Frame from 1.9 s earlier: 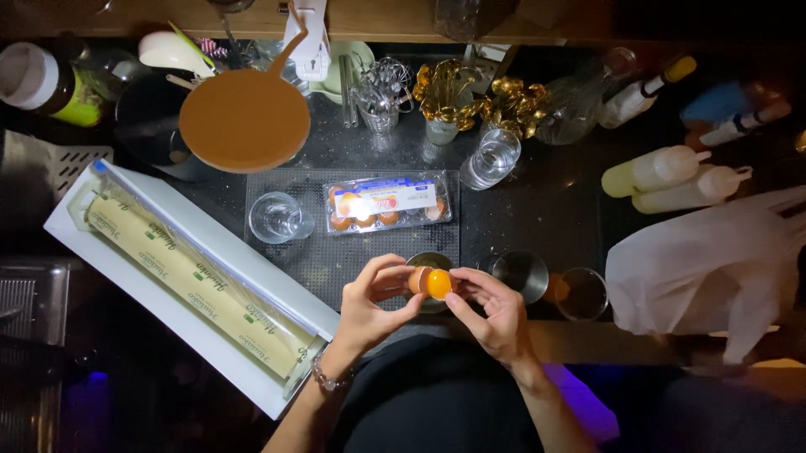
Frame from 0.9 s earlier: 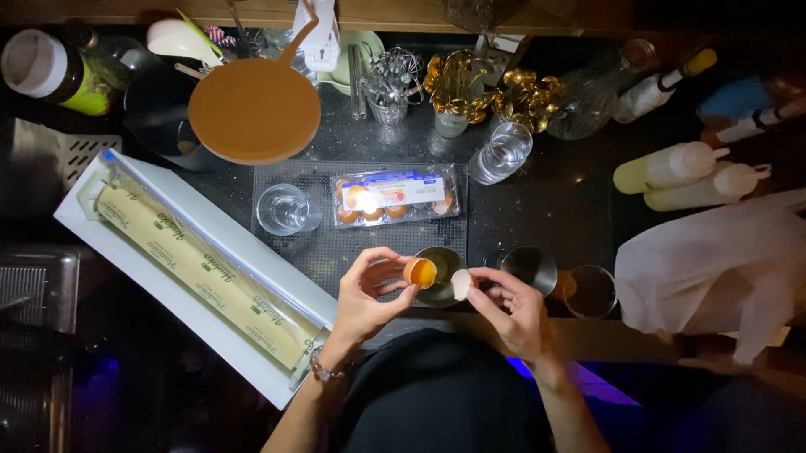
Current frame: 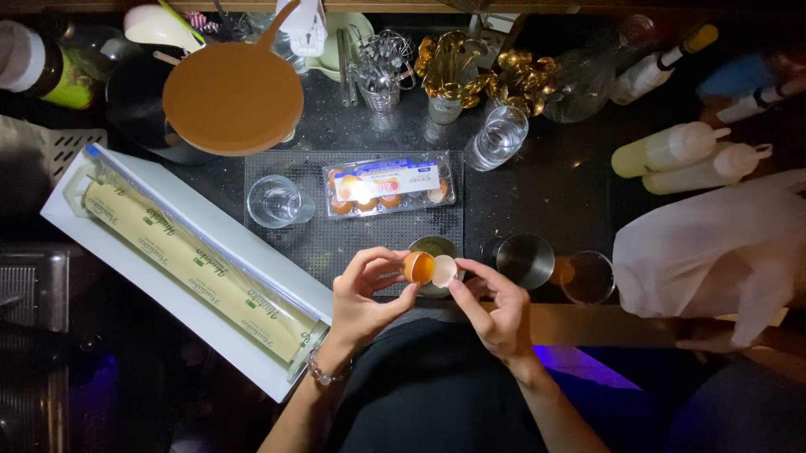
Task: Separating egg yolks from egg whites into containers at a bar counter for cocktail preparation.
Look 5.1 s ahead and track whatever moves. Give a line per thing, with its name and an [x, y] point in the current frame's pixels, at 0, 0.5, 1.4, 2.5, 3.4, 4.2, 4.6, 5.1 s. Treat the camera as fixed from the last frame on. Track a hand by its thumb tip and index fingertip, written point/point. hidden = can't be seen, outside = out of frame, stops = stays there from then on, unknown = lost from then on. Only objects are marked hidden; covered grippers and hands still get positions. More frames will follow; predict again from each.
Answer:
brown eggshell half: [443, 271] [442, 269] [447, 275] [459, 274] [452, 284] [489, 278] [439, 279] [438, 276]
left hand: [416, 288]/[398, 254] [420, 289]/[406, 257] [416, 288]/[403, 260] [417, 294]/[401, 257] [414, 292]/[400, 258] [408, 296]/[389, 262] [412, 296]/[392, 266] [412, 294]/[399, 270]
right hand: [456, 285]/[458, 263] [454, 284]/[450, 262] [463, 288]/[458, 262] [474, 289]/[471, 263] [459, 291]/[463, 272] [495, 295]/[504, 271] [451, 297]/[453, 271] [450, 292]/[451, 267]

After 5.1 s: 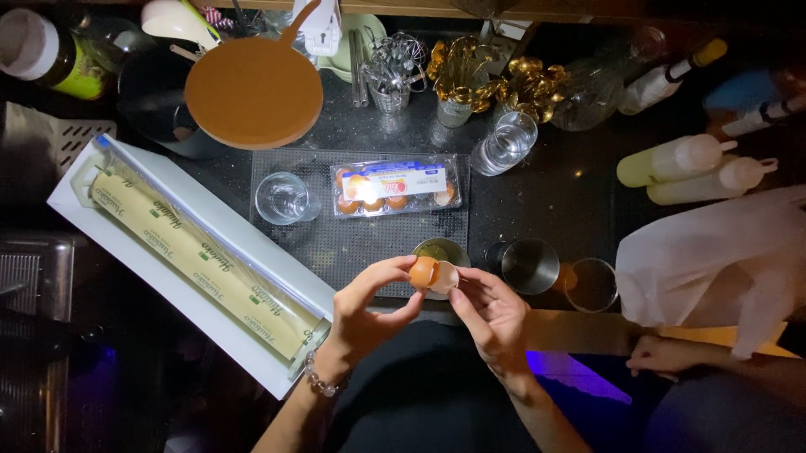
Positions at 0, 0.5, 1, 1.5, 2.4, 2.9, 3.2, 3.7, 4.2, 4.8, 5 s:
clear plastic egg carton: [395, 186] [395, 186] [395, 186] [395, 186] [395, 186] [395, 186] [395, 186] [395, 186] [401, 173] [389, 173] [393, 170]
brown eggshell half: [424, 272] [419, 271] [413, 267] [427, 271] [448, 277] [547, 272] [600, 269] [496, 196] [449, 191] [417, 191] [416, 191]
brown eggshell half: [445, 277] [445, 280] [455, 283] [466, 280] [476, 286] [561, 283] [605, 281] [496, 204] [449, 197] [417, 193] [416, 194]
left hand: [419, 293]/[407, 269] [417, 294]/[405, 271] [412, 292]/[403, 256] [425, 292]/[414, 254] [442, 294]/[431, 264] [593, 301]/[605, 265] [595, 288]/[593, 257] [427, 190]/[418, 161] [392, 182]/[397, 126] [391, 184]/[390, 167] [382, 168]/[384, 155]
right hand: [456, 293]/[457, 268] [459, 296]/[460, 268] [467, 300]/[473, 273] [479, 297]/[481, 270] [494, 300]/[488, 276] [616, 308]/[626, 291] [614, 295]/[618, 282] [525, 211]/[510, 193] [473, 190]/[462, 186] [430, 192]/[431, 190] [414, 193]/[413, 183]

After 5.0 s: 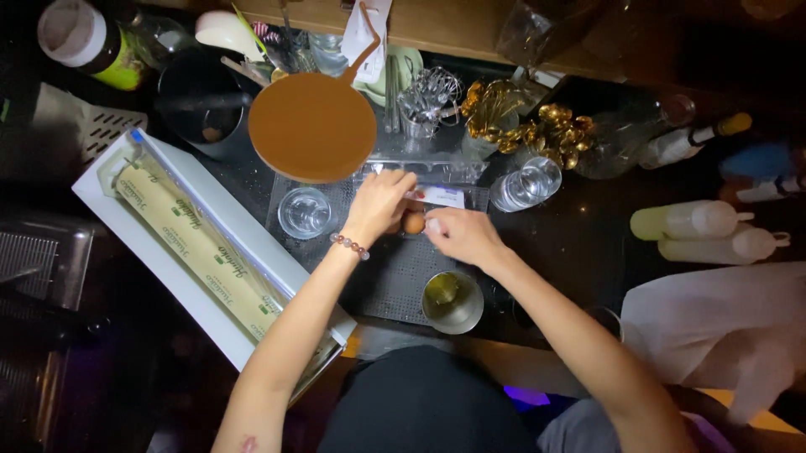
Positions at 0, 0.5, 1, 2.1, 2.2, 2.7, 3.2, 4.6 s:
brown egg: [413, 223] [412, 220] [541, 272] [461, 282] [457, 288] [452, 297] [446, 295] [446, 302]
left hand: [405, 199]/[409, 186] [389, 185]/[392, 175] [402, 229]/[398, 216] [448, 297]/[447, 277] [446, 297]/[447, 285] [443, 304]/[441, 290] [444, 306]/[432, 285] [437, 307]/[434, 287]
right hand: [433, 226]/[433, 216] [417, 233]/[416, 209] [551, 279]/[532, 254] [464, 293]/[458, 271] [467, 287]/[446, 275] [456, 301]/[442, 283] [452, 310]/[456, 281] [462, 314]/[462, 289]

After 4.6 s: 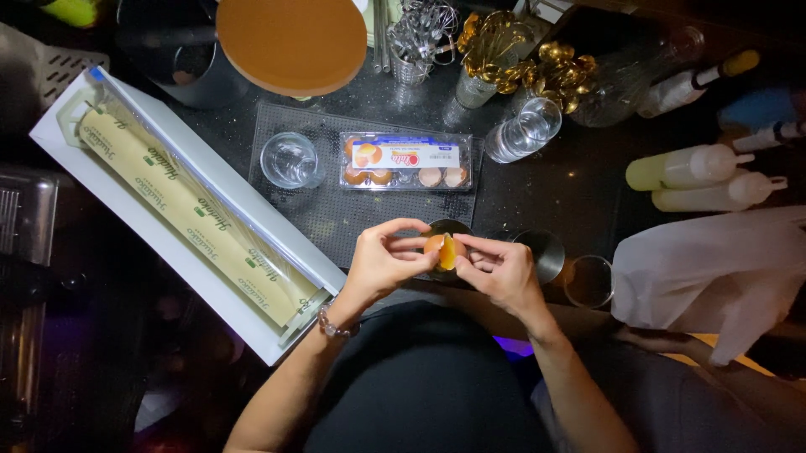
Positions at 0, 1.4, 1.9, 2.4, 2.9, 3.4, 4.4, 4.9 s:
brown egg: [442, 252] [436, 246] [436, 247] [433, 243] [424, 237] [436, 243] stops
brown eggshell half: [457, 252] [465, 247] [456, 251] [456, 250] [478, 255] [476, 257] [462, 263] [472, 256]
left hand: [434, 254]/[430, 234] [419, 246]/[421, 214] [423, 252]/[421, 217] [423, 252]/[419, 222] [422, 251]/[415, 222] [431, 260]/[427, 238] [417, 254]/[415, 228] [413, 256]/[408, 225]
right hand: [459, 262]/[458, 238] [464, 261]/[472, 230] [463, 262]/[466, 234] [468, 262]/[469, 235] [493, 270]/[495, 238] [490, 272]/[493, 241] [465, 276]/[474, 249] [477, 272]/[484, 245]

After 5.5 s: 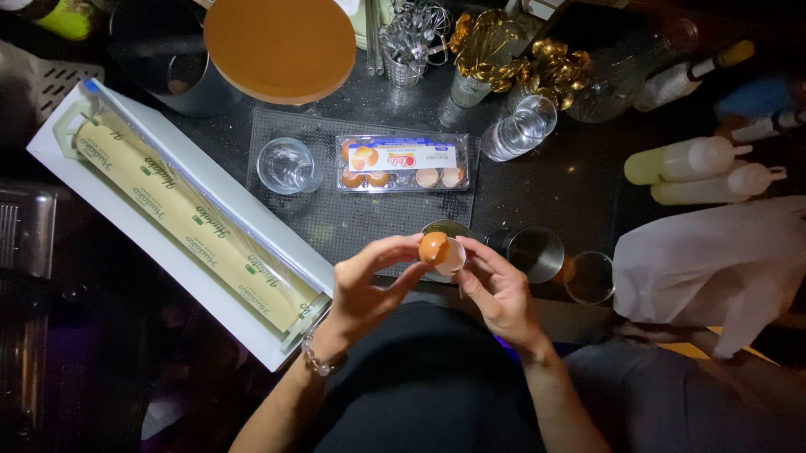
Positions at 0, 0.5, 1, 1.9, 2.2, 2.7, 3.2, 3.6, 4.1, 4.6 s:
brown egg: [433, 248] [417, 236] [523, 247] [580, 224] [504, 176] [451, 173] [460, 150] stops
brown eggshell half: [450, 257] [460, 259] [549, 260] [579, 232] [503, 180] [451, 176] [460, 153] [456, 145] stops
brown egg: hidden hidden hidden hidden hidden hidden hidden hidden [458, 206] [489, 238]
left hand: [424, 270]/[417, 237] [415, 257]/[399, 228] [510, 262]/[505, 235] [544, 246]/[562, 209] [384, 192]/[413, 138] [395, 138]/[383, 126] [406, 136]/[405, 106] [408, 153]/[419, 124] [452, 220]/[429, 176] [459, 280]/[437, 212]
right hand: [461, 275]/[459, 240] [473, 274]/[466, 242] [551, 283]/[555, 249] [581, 235]/[573, 214] [539, 175]/[513, 159] [465, 167]/[455, 166] [470, 149]/[474, 147] [458, 159]/[465, 155] [444, 223]/[453, 186] [470, 240]/[476, 220]

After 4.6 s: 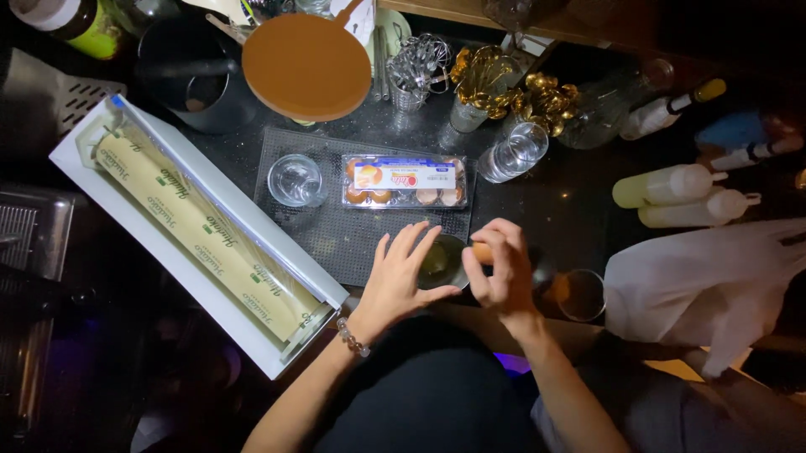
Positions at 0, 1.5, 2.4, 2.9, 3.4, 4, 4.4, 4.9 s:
brown egg: [484, 252] [441, 256] [443, 262] [439, 261] [427, 259] [430, 256] [434, 259] [426, 256]
brown eggshell half: hidden hidden hidden [451, 261] [467, 262] [447, 268] [449, 269] [468, 258]
left hand: [455, 292]/[434, 227] [432, 265]/[431, 247] [441, 276]/[435, 247] [430, 268]/[428, 246] [412, 258]/[421, 247] [426, 267]/[427, 248] [428, 270]/[429, 250] [413, 260]/[420, 245]
right hand: [466, 254]/[471, 235] [445, 269]/[439, 239] [443, 273]/[446, 238] [445, 273]/[450, 241] [476, 268]/[461, 249] [459, 276]/[459, 255] [462, 276]/[458, 257] [467, 270]/[476, 248]

